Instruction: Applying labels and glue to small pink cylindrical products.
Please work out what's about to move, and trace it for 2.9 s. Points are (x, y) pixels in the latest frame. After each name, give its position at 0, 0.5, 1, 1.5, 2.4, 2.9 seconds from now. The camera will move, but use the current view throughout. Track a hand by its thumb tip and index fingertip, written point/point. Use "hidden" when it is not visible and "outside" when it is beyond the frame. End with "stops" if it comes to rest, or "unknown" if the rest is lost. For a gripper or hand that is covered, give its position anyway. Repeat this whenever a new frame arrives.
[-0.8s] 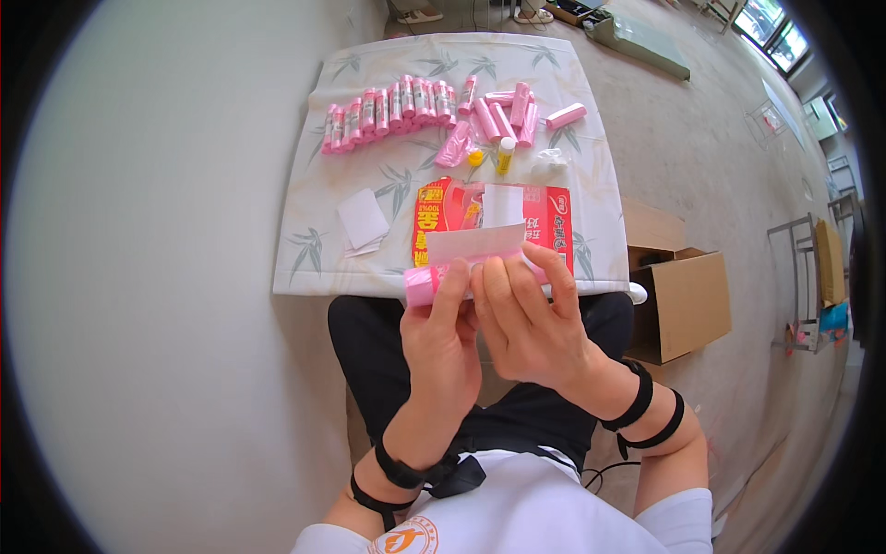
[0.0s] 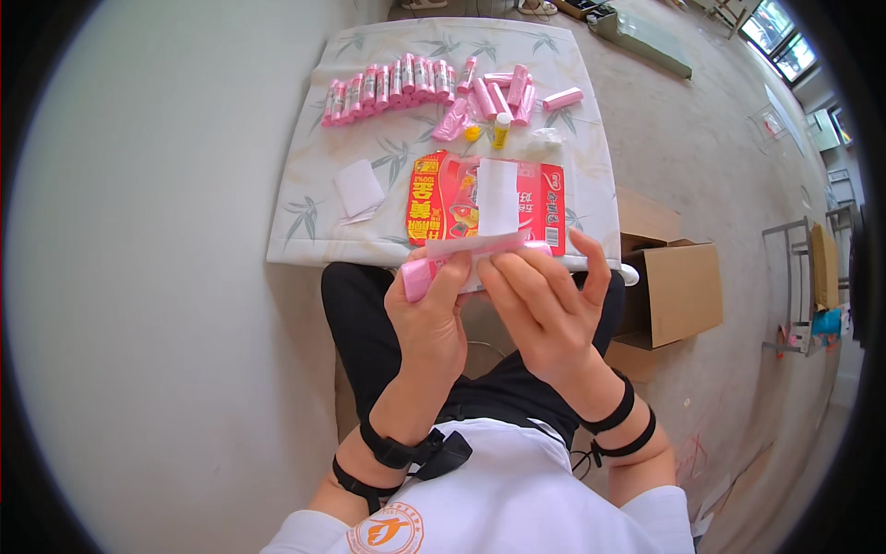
pink cylindrical roll: (475, 269) (500, 307) (508, 331) (500, 327) (512, 317) (513, 326)
printed paper label with white back: (475, 247) (504, 303) (518, 328) (509, 325) (517, 313) (520, 324)
left hand: (460, 253)/(454, 241) (485, 294)/(477, 282) (503, 325)/(482, 306) (488, 325)/(453, 290) (501, 307)/(484, 295) (496, 321)/(493, 301)
right hand: (497, 297)/(509, 263) (533, 307)/(525, 283) (543, 332)/(535, 314) (535, 329)/(525, 309) (535, 309)/(542, 297) (541, 325)/(545, 307)

